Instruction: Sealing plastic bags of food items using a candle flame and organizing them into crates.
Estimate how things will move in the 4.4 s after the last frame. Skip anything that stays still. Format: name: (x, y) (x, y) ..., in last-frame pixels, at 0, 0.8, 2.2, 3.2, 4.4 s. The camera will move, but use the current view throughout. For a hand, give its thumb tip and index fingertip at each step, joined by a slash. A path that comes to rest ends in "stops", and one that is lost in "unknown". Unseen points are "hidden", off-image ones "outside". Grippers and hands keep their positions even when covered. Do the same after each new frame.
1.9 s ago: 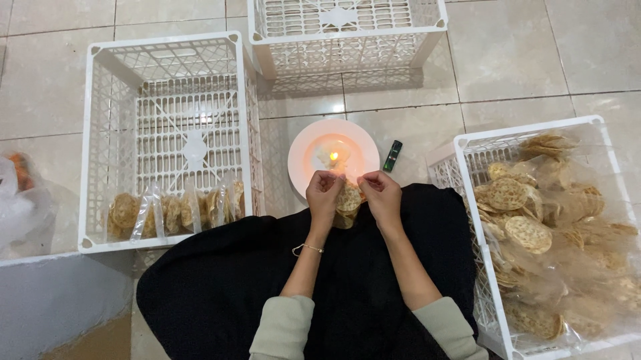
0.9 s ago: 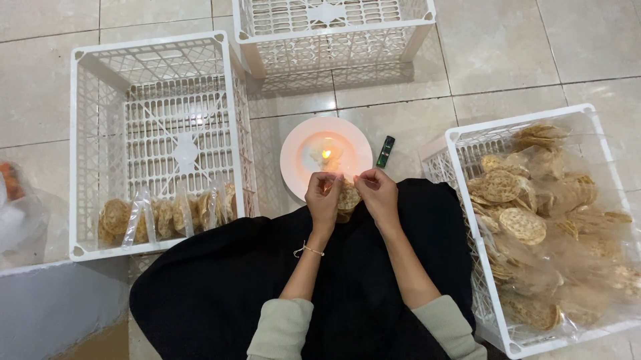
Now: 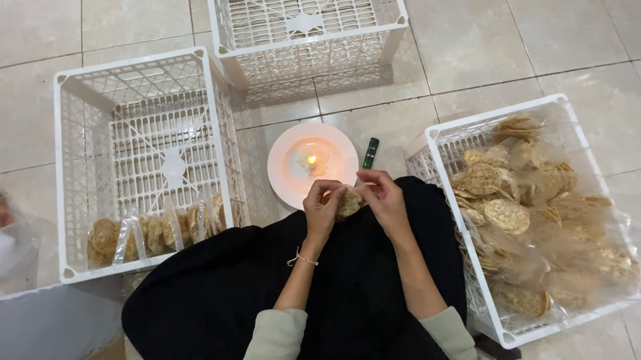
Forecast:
clear plastic bag of round chips: (348, 203) (418, 235) (544, 352) outside (496, 312)
left hand: (345, 187)/(338, 187) (430, 223)/(427, 223) (569, 336)/(561, 333) (571, 344)/(560, 338) (521, 276)/(509, 276)
right hand: (356, 187)/(358, 174) (431, 228)/(432, 219) (589, 352)/(589, 343) (578, 354)/(570, 350) (604, 333)/(574, 328)

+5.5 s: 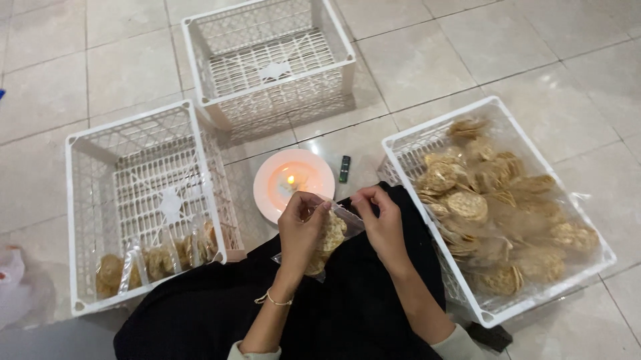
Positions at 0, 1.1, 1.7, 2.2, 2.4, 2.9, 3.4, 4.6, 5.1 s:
clear plastic bag of round chips: (327, 238) (290, 228) (300, 221) (300, 219) (301, 217) (300, 215) (301, 214) (307, 214) (308, 215)
left hand: (330, 200)/(322, 203) (280, 196)/(277, 199) (287, 193)/(286, 195) (286, 190)/(287, 191) (286, 189)/(288, 191) (283, 185)/(286, 189) (285, 184)/(288, 189) (290, 185)/(293, 188) (291, 185)/(294, 188)
right hand: (355, 196)/(352, 201) (318, 188)/(312, 190) (313, 192)/(310, 197) (314, 189)/(313, 193) (313, 187)/(313, 192) (313, 185)/(312, 190) (314, 185)/(313, 190) (322, 186)/(320, 191) (322, 185)/(321, 191)

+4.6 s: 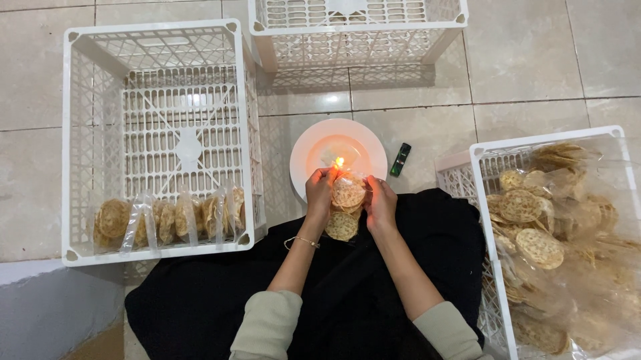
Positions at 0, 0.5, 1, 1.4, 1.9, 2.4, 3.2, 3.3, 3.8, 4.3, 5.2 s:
clear plastic bag of round chips: (346, 205) (346, 206) (347, 206) (348, 207) (349, 207) (350, 208) (348, 206) (347, 206) (344, 205) (350, 214) (354, 216)
left hand: (336, 167)/(338, 170) (337, 168)/(339, 171) (338, 169)/(339, 172) (340, 169)/(341, 172) (342, 170)/(343, 172) (344, 170)/(346, 175) (339, 170)/(341, 172) (337, 170)/(339, 172) (332, 169)/(334, 172) (344, 179)/(345, 182) (347, 187)/(347, 192)
right hand: (370, 175)/(366, 180) (371, 176)/(367, 181) (372, 176)/(367, 181) (373, 177)/(369, 182) (373, 179)/(370, 183) (376, 180)/(372, 183) (373, 179)/(370, 181) (372, 178)/(368, 181) (368, 176)/(365, 179) (364, 181)/(366, 174) (361, 186)/(364, 180)

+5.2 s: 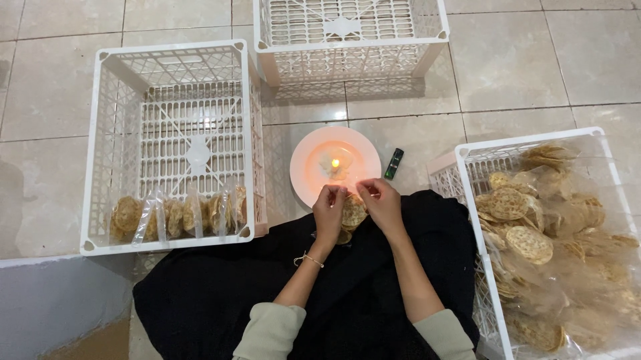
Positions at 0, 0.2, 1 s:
right hand: (358, 186)/(361, 180) (352, 187)/(357, 179) (356, 186)/(362, 163)

